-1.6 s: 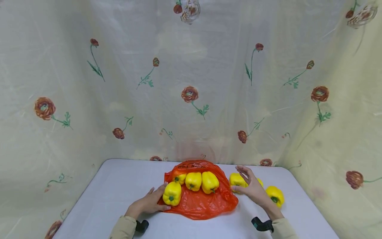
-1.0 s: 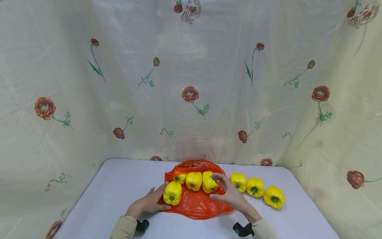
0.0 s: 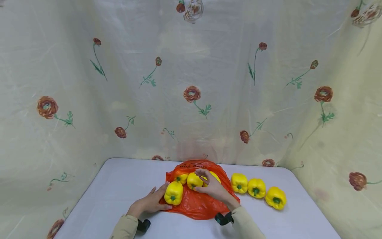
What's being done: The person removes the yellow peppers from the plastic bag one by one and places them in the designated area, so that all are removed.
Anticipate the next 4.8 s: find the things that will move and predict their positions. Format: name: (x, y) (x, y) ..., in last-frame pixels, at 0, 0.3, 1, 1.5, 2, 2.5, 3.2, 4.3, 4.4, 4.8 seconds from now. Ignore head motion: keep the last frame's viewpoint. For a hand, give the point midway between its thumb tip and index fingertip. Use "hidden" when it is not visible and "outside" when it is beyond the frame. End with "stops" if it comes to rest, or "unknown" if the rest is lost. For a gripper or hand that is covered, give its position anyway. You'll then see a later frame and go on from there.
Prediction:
yellow bell pepper: (174, 193) (174, 193) (174, 193) (174, 194) (174, 193) (177, 192) (188, 193) (212, 202) (215, 201) (239, 193)
right hand: (198, 175) (192, 180) (183, 184) (181, 185) (182, 185) (185, 184) (194, 185) (217, 193) (220, 192) (242, 185)

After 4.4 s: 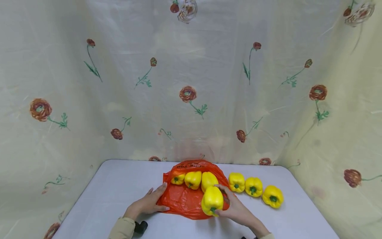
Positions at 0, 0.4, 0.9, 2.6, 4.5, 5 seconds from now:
yellow bell pepper: (212, 201) (236, 192) (267, 182) hidden (301, 206) (301, 206)
right hand: (217, 192) (239, 184) (267, 175) unknown

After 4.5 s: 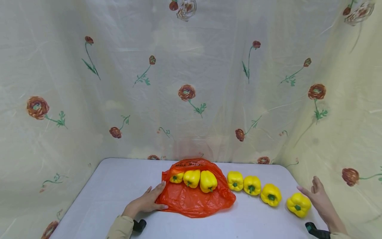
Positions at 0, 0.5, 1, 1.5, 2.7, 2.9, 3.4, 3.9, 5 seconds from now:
yellow bell pepper: (208, 181) (208, 181) (208, 181) (208, 181) (208, 181) (208, 182) (207, 183) (206, 186) (205, 189)

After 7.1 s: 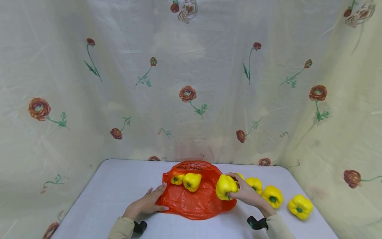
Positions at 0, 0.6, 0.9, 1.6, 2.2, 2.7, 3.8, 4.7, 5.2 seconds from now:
yellow bell pepper: (226, 187) (243, 195) (248, 199) (249, 208) stops
right hand: (228, 180) (243, 185) (247, 189) (249, 199) (249, 200) (248, 197) (248, 185) (229, 168) (216, 164)

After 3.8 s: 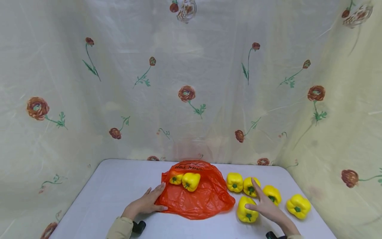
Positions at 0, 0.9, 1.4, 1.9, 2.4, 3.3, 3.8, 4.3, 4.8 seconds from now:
yellow bell pepper: (191, 182) (191, 182) (191, 182) (191, 182) (191, 181) (188, 186) (189, 189) (193, 188) (198, 188)
right hand: (247, 185) (227, 167) (215, 163) (203, 167) (199, 170) (195, 178) (195, 182) (199, 180) (203, 181)

